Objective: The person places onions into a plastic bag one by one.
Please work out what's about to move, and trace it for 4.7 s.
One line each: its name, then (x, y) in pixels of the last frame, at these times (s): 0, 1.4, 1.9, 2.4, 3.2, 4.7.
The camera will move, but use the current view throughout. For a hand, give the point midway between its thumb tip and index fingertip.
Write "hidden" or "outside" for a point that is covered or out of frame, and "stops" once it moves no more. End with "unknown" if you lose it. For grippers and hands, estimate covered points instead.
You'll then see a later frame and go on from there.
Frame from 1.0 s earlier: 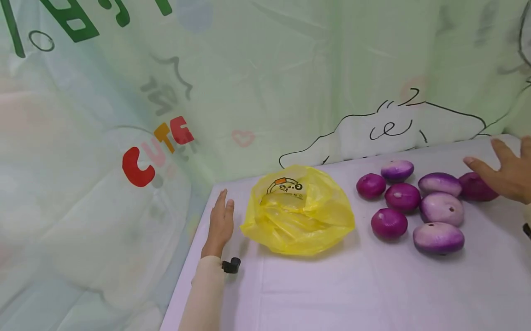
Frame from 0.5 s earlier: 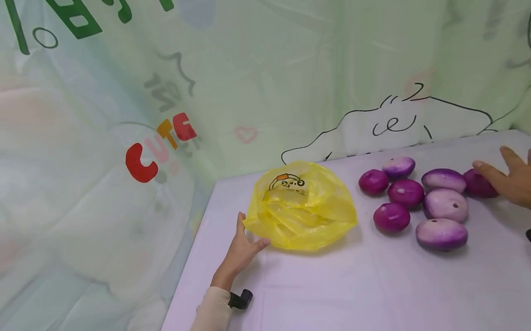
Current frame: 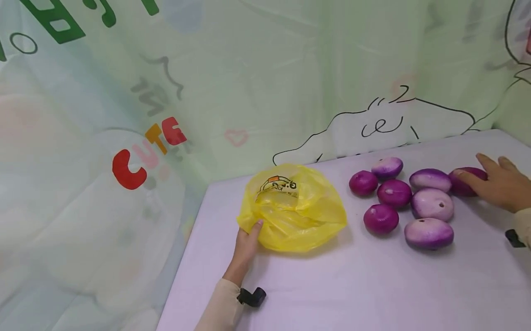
yellow plastic bag: (292, 209) (297, 211) (299, 212) (300, 212) (302, 213) (308, 210)
dark purple onion: (467, 181) (467, 176) hidden hidden (352, 176) (283, 199)
left hand: (269, 217) (260, 211) (261, 211) stops
right hand: (482, 162) (474, 169) unknown

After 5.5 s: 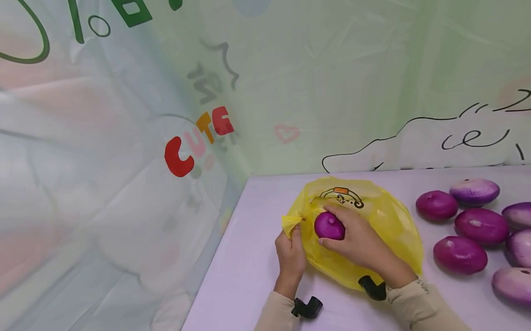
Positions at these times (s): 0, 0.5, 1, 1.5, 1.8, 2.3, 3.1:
yellow plastic bag: (361, 232) (356, 233) (354, 235) (353, 235) stops
dark purple onion: (329, 227) (327, 232) (325, 236) (325, 239) (325, 241) (326, 241) (330, 242)
right hand: (333, 222) (331, 228) (330, 232) (330, 236) (330, 238) (332, 238) (345, 221)

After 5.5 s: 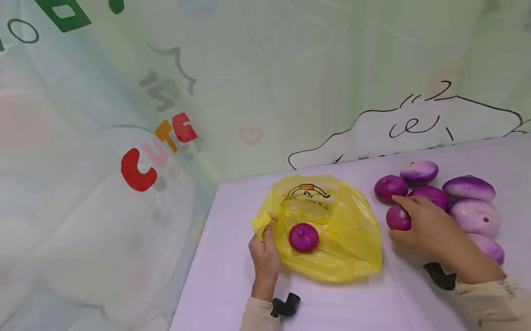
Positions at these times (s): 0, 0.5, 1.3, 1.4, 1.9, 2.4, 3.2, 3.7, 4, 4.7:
dark purple onion: (399, 218) (394, 205) (383, 196) (379, 196) (363, 195) (352, 197) (337, 206) (324, 216) (318, 223) (316, 227)
right hand: (404, 214) (397, 201) (384, 191) (380, 191) (363, 191) (352, 192) (337, 202) (325, 213) (318, 218) (317, 222)

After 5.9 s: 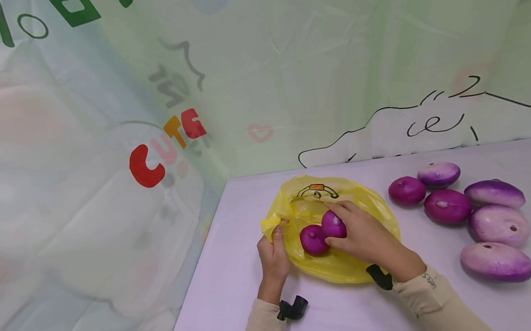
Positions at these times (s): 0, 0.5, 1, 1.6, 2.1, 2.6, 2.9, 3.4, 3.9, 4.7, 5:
dark purple onion: (334, 225) (338, 225) (339, 226) (341, 230) (340, 232) (341, 234) (340, 234) (347, 236) stops
right hand: (336, 220) (340, 220) (342, 223) (345, 228) (345, 231) (345, 235) (344, 233) (341, 223) (414, 212) (497, 250) (495, 252)

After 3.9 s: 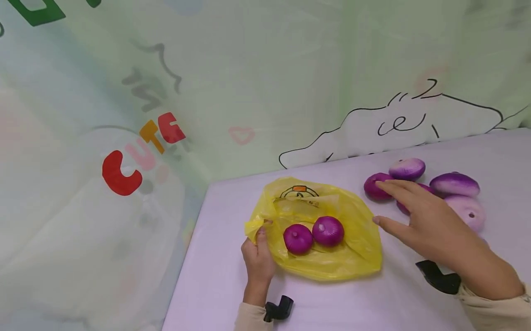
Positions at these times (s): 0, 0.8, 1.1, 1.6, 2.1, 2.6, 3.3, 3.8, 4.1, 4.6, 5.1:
pale purple and white onion: (456, 245) (453, 247) (451, 247) (446, 247) (441, 243) (438, 234) (422, 221) (411, 214) (405, 212) (398, 208) (392, 205)
right hand: (388, 204) (459, 235) (457, 236) (451, 243) (446, 236) (439, 229) (420, 216) (409, 211) (403, 209) (396, 206) (392, 205)

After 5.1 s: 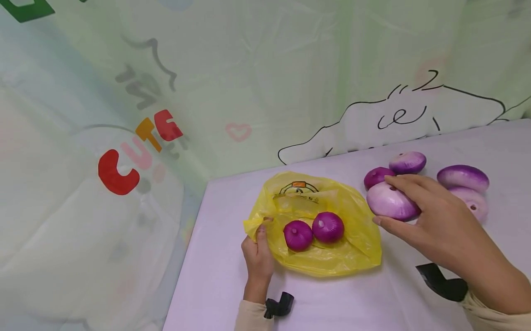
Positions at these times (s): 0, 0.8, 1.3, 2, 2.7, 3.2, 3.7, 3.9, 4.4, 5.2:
pale purple and white onion: (392, 201) (372, 197) (361, 196) (347, 197) (343, 197) (336, 201) (331, 204) (330, 205) (323, 208) (312, 209)
right hand: (392, 200) (372, 197) (362, 196) (349, 196) (344, 196) (338, 199) (333, 203) (333, 203) (326, 206) (317, 207)

